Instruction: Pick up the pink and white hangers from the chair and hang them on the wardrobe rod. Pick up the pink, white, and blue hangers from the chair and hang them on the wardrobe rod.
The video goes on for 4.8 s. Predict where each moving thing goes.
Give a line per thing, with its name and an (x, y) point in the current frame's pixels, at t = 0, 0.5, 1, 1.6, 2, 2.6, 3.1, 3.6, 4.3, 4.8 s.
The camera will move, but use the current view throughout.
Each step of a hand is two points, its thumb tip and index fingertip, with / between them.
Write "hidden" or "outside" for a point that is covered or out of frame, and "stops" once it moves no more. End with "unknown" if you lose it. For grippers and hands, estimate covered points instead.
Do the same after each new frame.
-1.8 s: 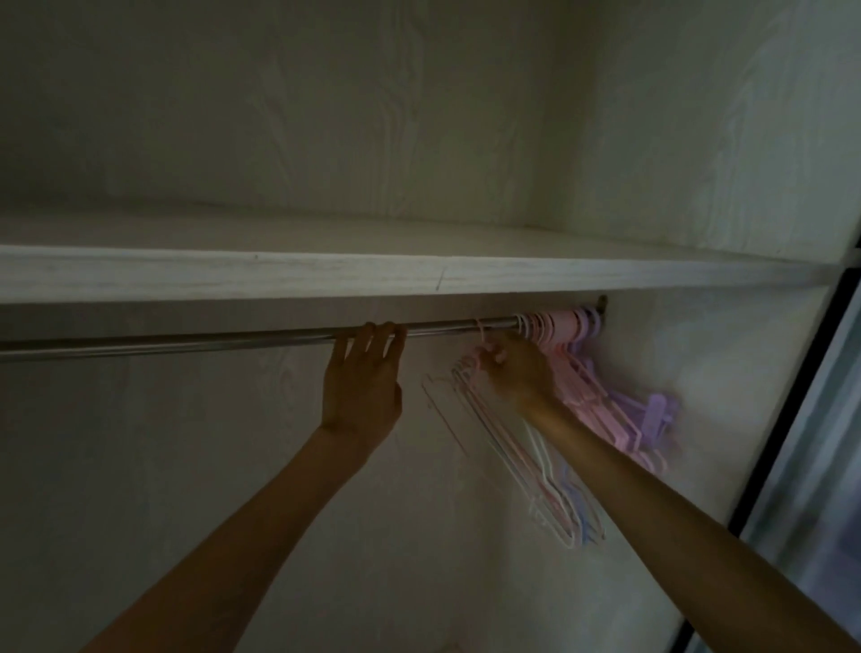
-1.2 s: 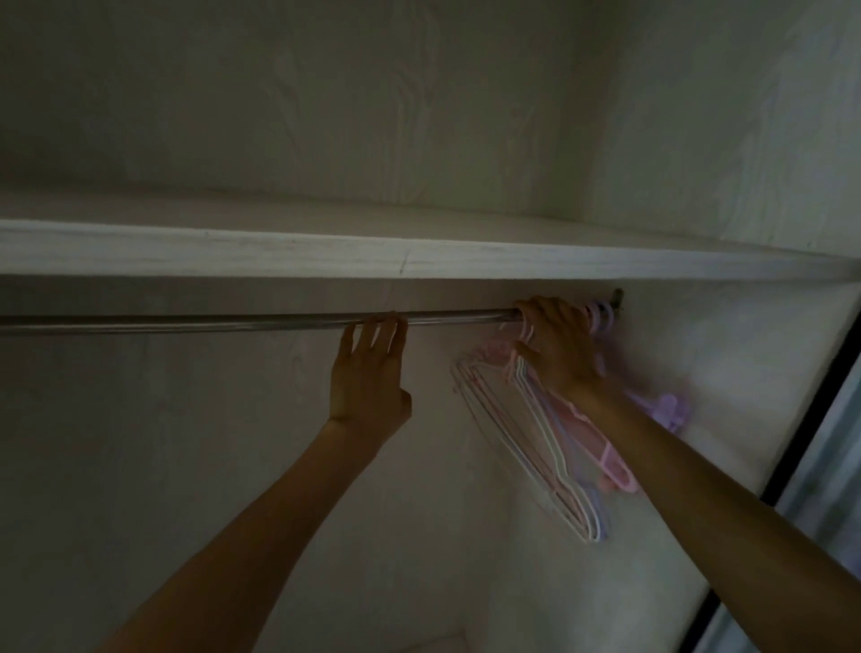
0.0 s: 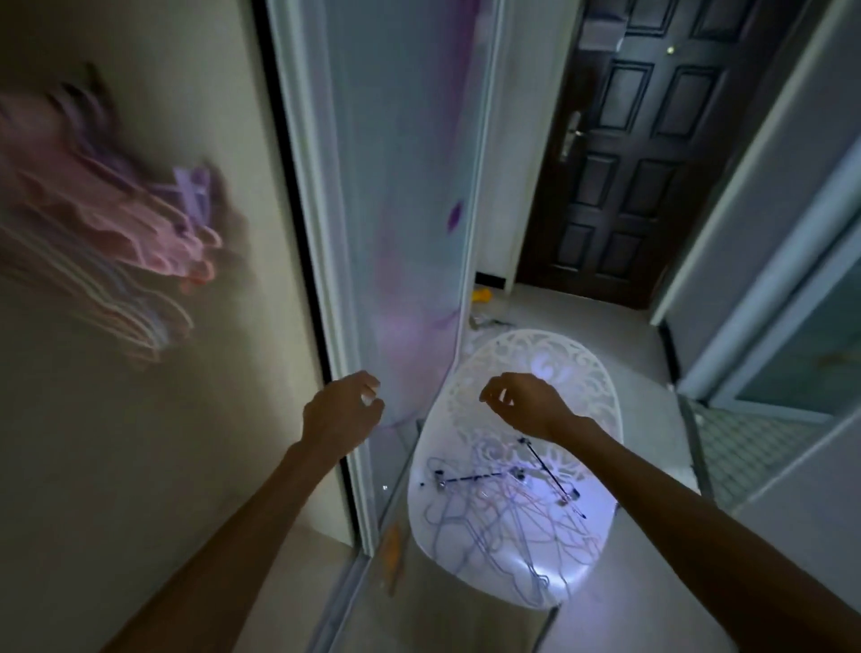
pink wire hanger: (552, 518) (552, 518) (552, 518) (552, 518) (538, 496) (538, 494) (522, 486) (530, 502) stops
white wire hanger: (538, 518) (538, 518) (538, 518) (538, 515) (532, 481) (529, 496) (515, 479) (522, 492) (519, 504) (521, 501)
left hand: (378, 400)/(380, 385) (474, 446)/(478, 449) (469, 503)/(473, 495) (463, 499)/(443, 484) (471, 496)/(450, 491) (479, 445)/(504, 457) (524, 443)/(499, 436) (511, 454)/(515, 457) (501, 465)/(505, 465) (509, 467)/(514, 465)
right hand: (489, 395)/(480, 399) (572, 437)/(565, 441) (540, 501)/(558, 477) (554, 486)/(548, 486) (571, 465)/(565, 462) (553, 488)/(542, 489) (533, 488)/(525, 485) (556, 485)/(559, 486) (566, 468)/(562, 472) (566, 467)/(562, 468)

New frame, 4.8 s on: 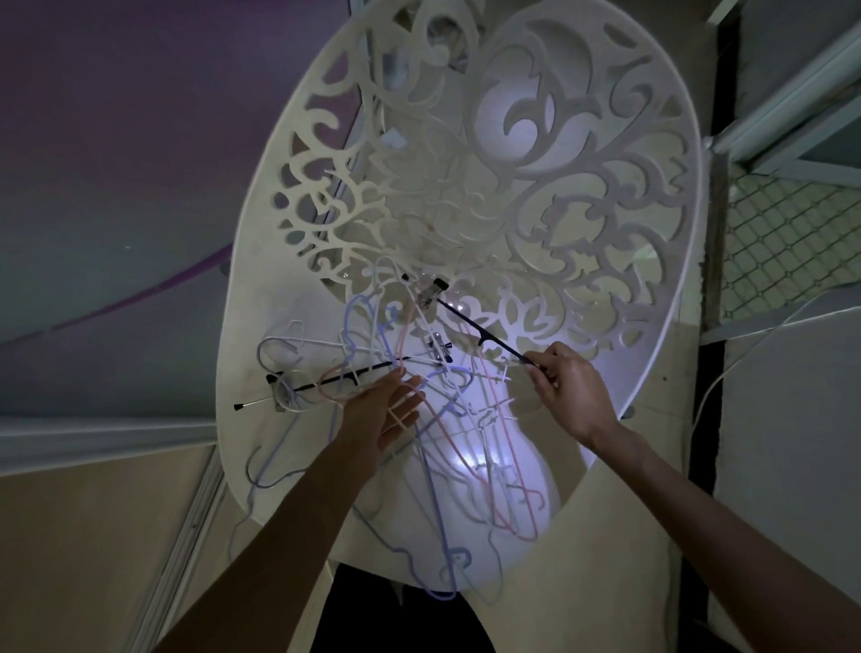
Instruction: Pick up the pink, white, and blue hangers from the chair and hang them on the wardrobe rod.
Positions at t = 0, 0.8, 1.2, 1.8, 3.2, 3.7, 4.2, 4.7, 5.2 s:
pink wire hanger: (451, 411) (441, 416) (438, 418) (437, 428) (431, 396) (440, 376) (429, 382) (430, 374) (435, 374)
white wire hanger: (437, 404) (427, 410) (424, 406) (422, 417) (410, 392) (420, 361) (393, 376) (399, 368) (396, 375)
black clip hanger: (486, 334) (463, 352) (484, 343) (485, 363) (508, 318) (520, 259) (480, 292) (503, 294) (513, 291)
left hand: (406, 372)/(415, 373) (388, 374)/(398, 374) (382, 364)/(394, 366) (387, 389)/(393, 384) (382, 364)/(388, 354) (390, 332)/(392, 325) (375, 343)/(382, 339) (365, 342)/(375, 339) (363, 338)/(378, 332)
right hand: (529, 359)/(520, 354) (497, 383)/(475, 363) (535, 357)/(508, 344) (531, 391)/(506, 371) (539, 347)/(529, 342) (569, 294)/(554, 274) (521, 305)/(500, 292) (553, 299)/(536, 298) (548, 324)/(537, 315)

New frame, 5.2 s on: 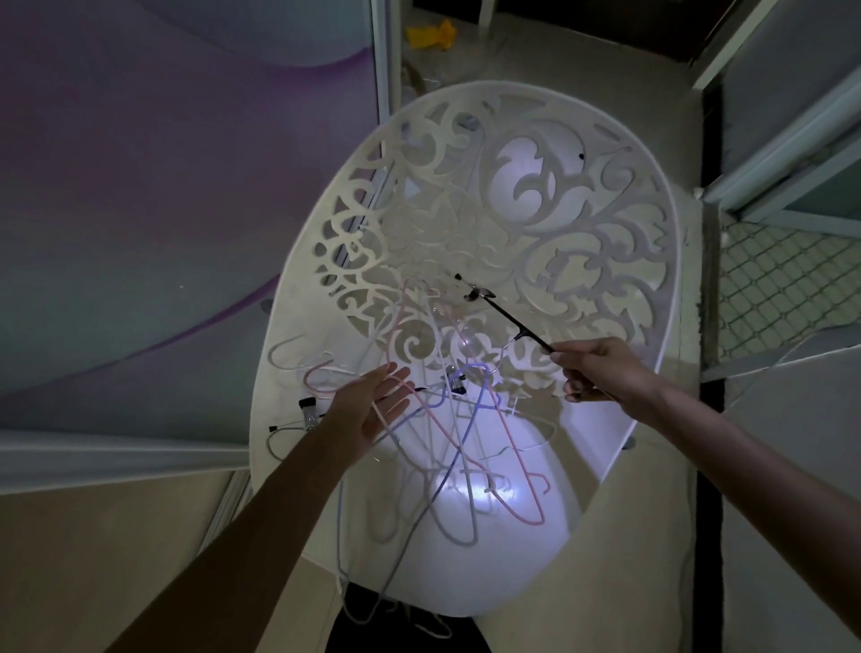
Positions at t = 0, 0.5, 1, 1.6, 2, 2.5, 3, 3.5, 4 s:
pink wire hanger: (451, 404) (424, 406) (433, 402) (411, 401) (394, 389) (398, 394) (388, 409) (363, 420) (290, 451)
white wire hanger: (417, 404) (398, 399) (407, 402) (387, 395) (372, 391) (399, 411) (383, 427) (356, 436) (283, 459)
blue wire hanger: (397, 478) (397, 478) (397, 478) (397, 478) (397, 478) (397, 478) (397, 478) (397, 478) (324, 563)
black clip hanger: (522, 330) (502, 359) (511, 363) (512, 382) (509, 376) (506, 368) stops
left hand: (389, 370)/(402, 365) (382, 377)/(390, 374) (383, 373)/(394, 367) (367, 374)/(380, 371) (355, 358)/(371, 362) (364, 361)/(367, 344) (342, 383)/(345, 376) (327, 380)/(330, 371) (254, 408)/(254, 403)
right hand: (553, 360)/(543, 351) (541, 368)/(523, 357) (535, 386)/(529, 377) (480, 339)/(482, 335) (420, 304)/(415, 319) (427, 332)/(427, 339) (408, 317)/(412, 342) (432, 339)/(409, 370) (410, 453)/(409, 473)

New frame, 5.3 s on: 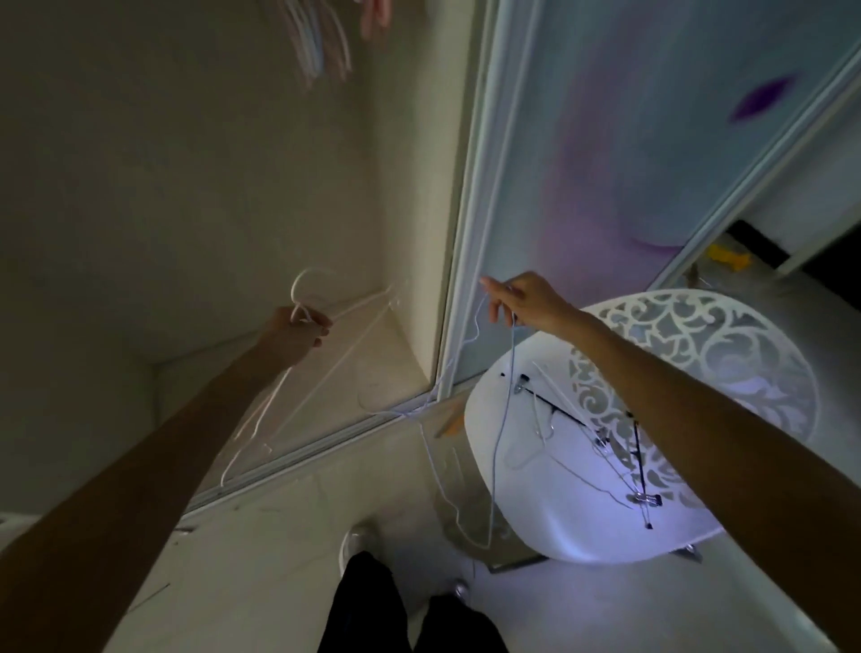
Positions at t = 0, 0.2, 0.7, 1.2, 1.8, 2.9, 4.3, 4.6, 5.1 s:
pink wire hanger: (309, 377) (260, 375) (161, 378) (52, 353) (21, 330) outside (100, 46) (131, 64) (124, 66)
white wire hanger: (303, 377) (257, 378) (161, 370) (68, 352) (46, 321) (7, 48) (110, 28) (140, 52) (107, 67)
blue wire hanger: (464, 424) (387, 410) (247, 349) (88, 280) (109, 207) outside outside stops
left hand: (313, 333)/(326, 322) (277, 325)/(281, 324) (198, 310)/(230, 321) (98, 265)/(81, 268) (31, 205)/(9, 207) outside outside outside outside
right hand: (478, 276)/(493, 320) (416, 219)/(429, 272) (255, 113)/(269, 167) (174, 200)/(189, 217) (190, 155)/(186, 175) outside outside outside/(83, 24) outside

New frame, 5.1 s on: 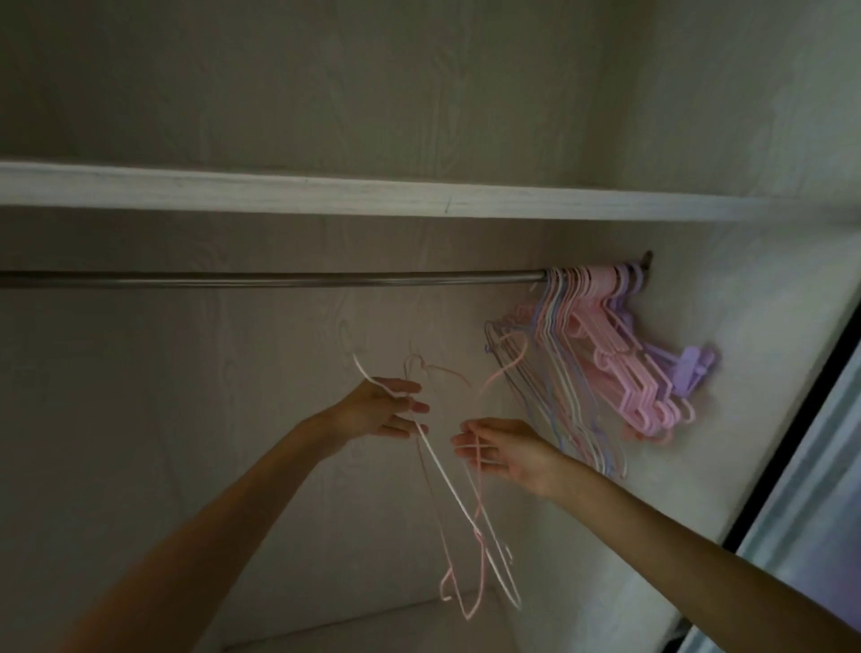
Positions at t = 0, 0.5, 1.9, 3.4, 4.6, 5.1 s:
pink wire hanger: (457, 478) (489, 465) (489, 390) (547, 387) stops
white wire hanger: (444, 478) (315, 527) (347, 443) (499, 406) (539, 386) (539, 386)
left hand: (417, 402)/(423, 390) (348, 440)/(351, 427) (357, 377)/(358, 380) (396, 313)/(408, 256) (467, 366)/(456, 300) outside
right hand: (466, 425)/(458, 428) (493, 419)/(480, 419) (479, 300)/(479, 259) (493, 368)/(490, 376) (600, 391)/(595, 359) outside

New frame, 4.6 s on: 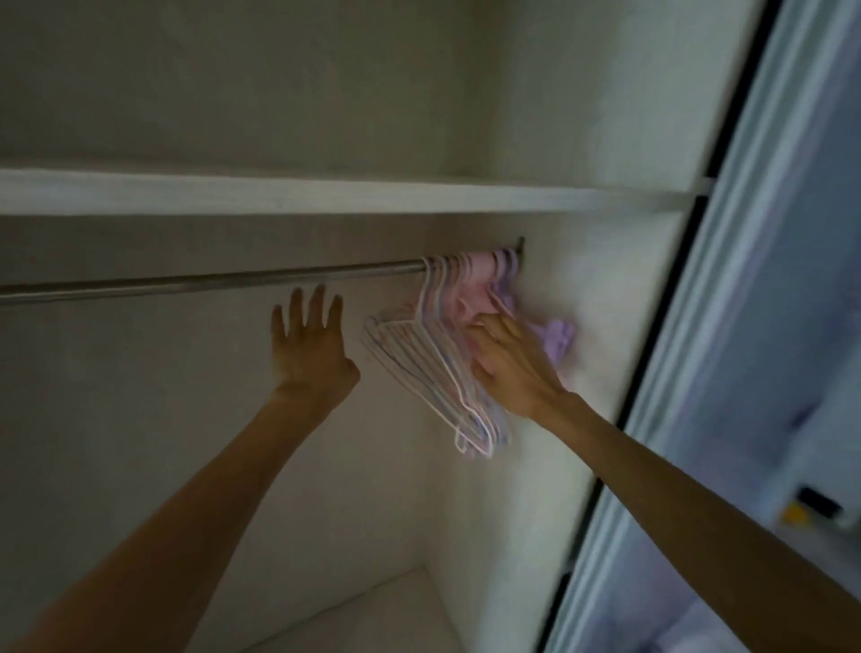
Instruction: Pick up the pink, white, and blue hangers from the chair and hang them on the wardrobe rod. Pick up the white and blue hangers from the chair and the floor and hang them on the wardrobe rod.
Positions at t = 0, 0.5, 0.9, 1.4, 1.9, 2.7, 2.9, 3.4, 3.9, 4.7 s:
left hand: (347, 355)/(329, 290) (607, 580)/(611, 571) outside outside outside outside outside outside outside outside
right hand: (475, 363)/(468, 334) outside/(741, 638) outside outside outside outside outside outside outside outside

